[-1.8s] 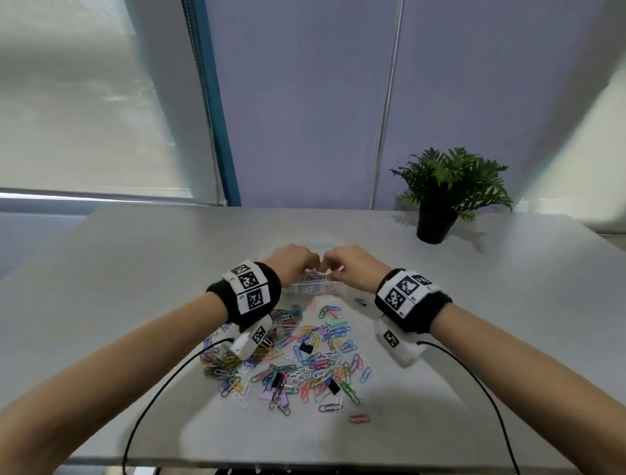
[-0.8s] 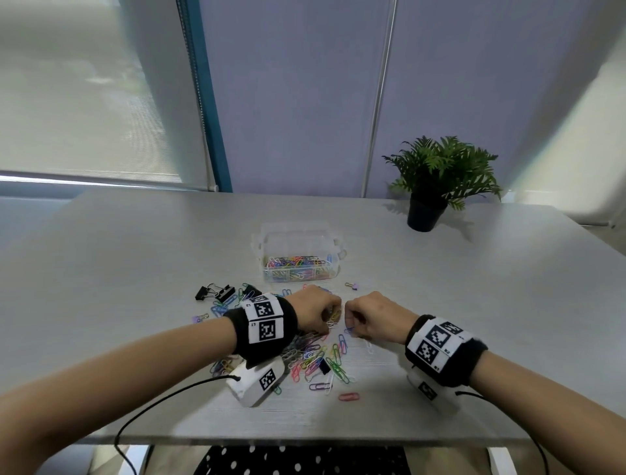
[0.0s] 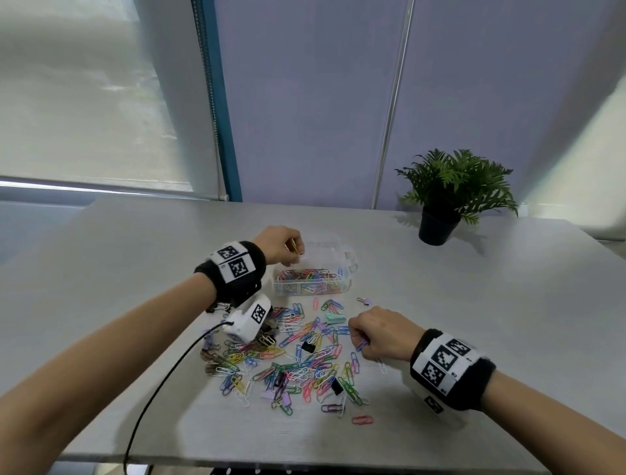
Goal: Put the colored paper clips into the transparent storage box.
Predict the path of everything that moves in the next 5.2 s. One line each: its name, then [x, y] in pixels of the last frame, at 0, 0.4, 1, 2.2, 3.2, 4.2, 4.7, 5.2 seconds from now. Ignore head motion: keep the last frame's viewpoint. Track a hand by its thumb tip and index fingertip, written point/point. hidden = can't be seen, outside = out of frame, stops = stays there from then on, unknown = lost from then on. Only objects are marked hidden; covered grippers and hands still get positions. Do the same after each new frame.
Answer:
mint green binder clip: [335, 319] [335, 319] [335, 319] [369, 315] [369, 305] hidden hidden hidden
left hand: [297, 259]/[301, 253] [296, 259]/[303, 251] [314, 294]/[310, 295] [333, 310]/[342, 297] [310, 305]/[313, 306] [328, 329]/[333, 325] [324, 360]/[330, 335] [323, 335]/[328, 335]
right hand: [368, 342]/[360, 342] [371, 337]/[363, 337] [336, 255]/[325, 257] [371, 322]/[365, 308] [366, 292]/[365, 298] [352, 343]/[345, 317] [348, 401]/[347, 342] [348, 351]/[349, 346]

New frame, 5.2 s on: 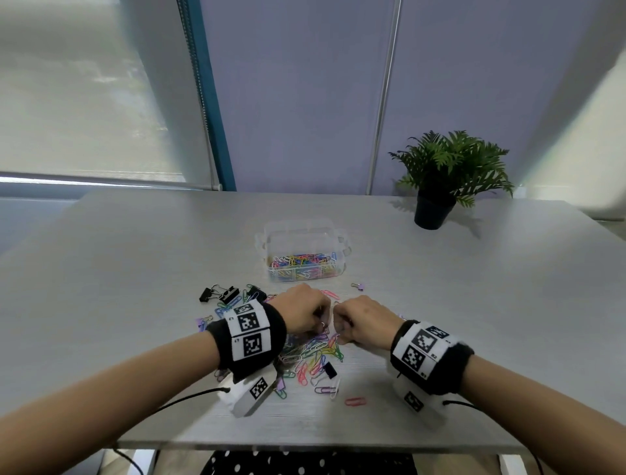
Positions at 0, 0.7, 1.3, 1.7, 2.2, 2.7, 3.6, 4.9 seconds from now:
left hand: [317, 321]/[322, 320] [296, 231]/[297, 229] [292, 271]/[299, 267] [305, 365]/[311, 326] [315, 325]/[319, 320] [316, 309]/[315, 307] [287, 251]/[297, 245] [316, 309]/[313, 308]
right hand: [342, 336]/[343, 331] [316, 236]/[321, 233] [344, 269]/[338, 267] [356, 361]/[357, 323] [341, 334]/[335, 319] [348, 323]/[339, 320] [321, 235]/[317, 230] [341, 315]/[343, 310]

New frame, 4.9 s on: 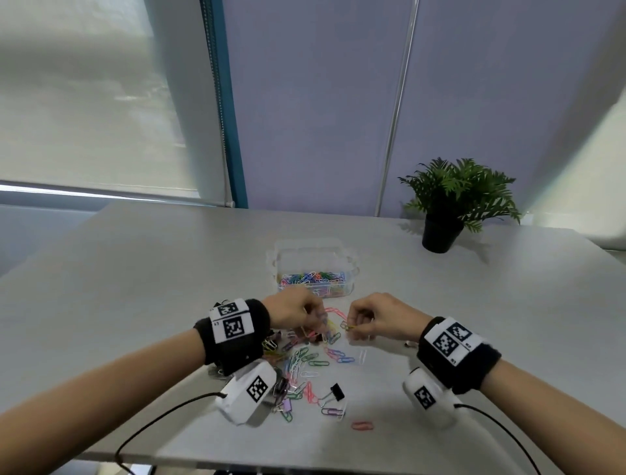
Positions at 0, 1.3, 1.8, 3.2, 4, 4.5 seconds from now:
left hand: [325, 328]/[321, 326] [325, 347]/[330, 324] [317, 334]/[324, 333] [314, 262]/[313, 260] [310, 302]/[316, 303] [316, 343]/[317, 335]
right hand: [349, 334]/[352, 330] [332, 356]/[323, 310] [335, 349]/[333, 335] [341, 343]/[336, 339] [328, 264]/[322, 259] [371, 347]/[361, 345]

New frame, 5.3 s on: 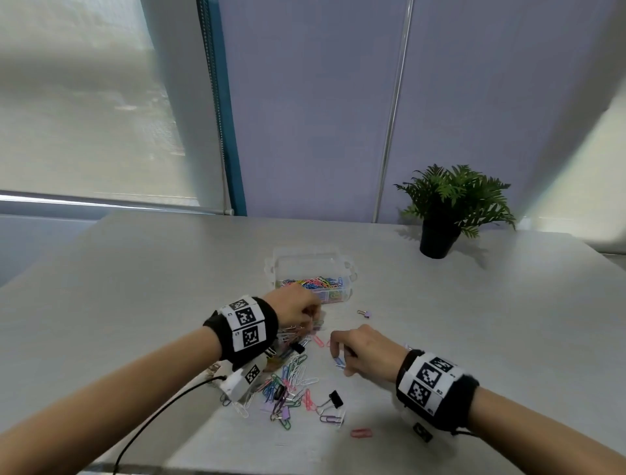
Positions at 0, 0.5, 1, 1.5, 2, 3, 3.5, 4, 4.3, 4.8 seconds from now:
blue paper clip: [340, 363] [344, 360] [353, 358] [357, 378] [356, 425] hidden hidden hidden hidden hidden
left hand: [312, 319]/[313, 315] [318, 331]/[324, 326] [334, 335]/[334, 327] [329, 332]/[337, 334] [320, 310]/[327, 315] [289, 277]/[300, 275] [293, 332]/[295, 318] [305, 313]/[306, 314] [303, 280]/[305, 279] [290, 266]/[303, 265]
right hand: [348, 359]/[337, 355] [354, 351]/[351, 357] [365, 363]/[357, 350] [367, 373]/[360, 375] [360, 429]/[358, 418] [323, 284]/[313, 282] [312, 333]/[309, 328] [334, 330]/[333, 328] [337, 295]/[337, 293] [336, 278]/[328, 276]

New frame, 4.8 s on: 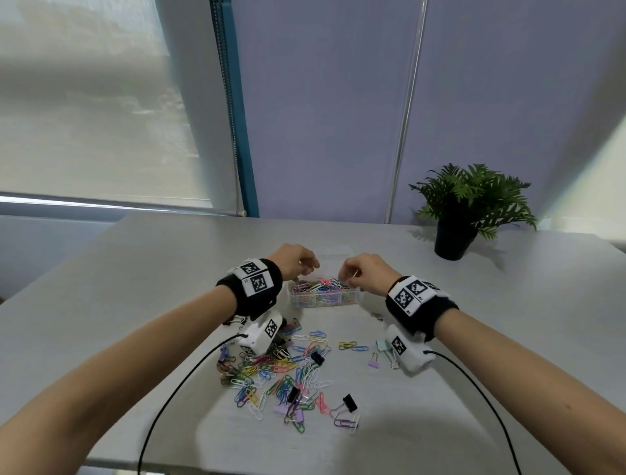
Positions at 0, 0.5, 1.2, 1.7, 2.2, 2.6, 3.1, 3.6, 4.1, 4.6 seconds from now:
black binder clip: [350, 403] [350, 403] [350, 403] [350, 403] [350, 403] [356, 384] [362, 363] hidden hidden hidden
purple paper clip: [345, 423] [345, 423] [345, 423] [345, 423] [345, 423] [345, 384] [350, 346] hidden hidden hidden
bunch of pink paper clips: [322, 404] [322, 404] [322, 404] [322, 404] [322, 404] [322, 404] [322, 404] [322, 404] [331, 395] [352, 377]
yellow and blue paper clips: [352, 347] [344, 344] [349, 302] hidden hidden hidden hidden hidden hidden hidden
left hand: [303, 268]/[315, 266] [322, 328]/[325, 320] [313, 291]/[320, 292] [302, 269]/[313, 266] [304, 377]/[309, 370] [304, 371]/[305, 367] [328, 386]/[333, 378] [310, 340]/[316, 344] [327, 367]/[331, 368] [326, 343]/[329, 345]
right hand: [350, 280]/[341, 278] [350, 337]/[346, 339] [354, 305]/[354, 302] [348, 267]/[345, 265] [355, 424]/[334, 397] [355, 379]/[353, 376] [358, 349]/[360, 348] [343, 364]/[332, 378] [336, 389]/[333, 390] [352, 372]/[348, 359]

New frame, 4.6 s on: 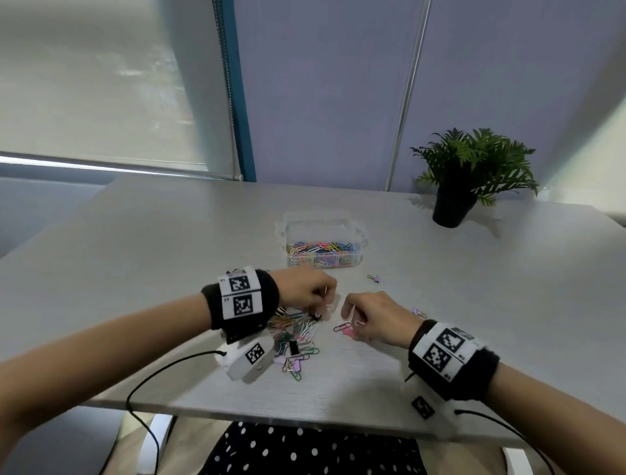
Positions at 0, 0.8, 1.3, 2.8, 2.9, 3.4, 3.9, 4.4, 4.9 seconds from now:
bunch of pink paper clips: [347, 331] [334, 308] hidden hidden hidden hidden hidden hidden hidden
left hand: [322, 301]/[326, 303] [293, 230]/[311, 235] [280, 298]/[289, 303] [305, 301]/[311, 298] [309, 300]/[314, 296] [304, 238]/[311, 234] [299, 226]/[307, 228] [279, 321]/[284, 319] [286, 324]/[294, 318]
right hand: [348, 328]/[343, 316] [334, 311]/[332, 309] [316, 264]/[308, 257] [326, 314]/[325, 311] [331, 313]/[329, 310] [344, 261]/[344, 256] [346, 243]/[339, 239] [312, 351]/[296, 321] [326, 325]/[329, 316]

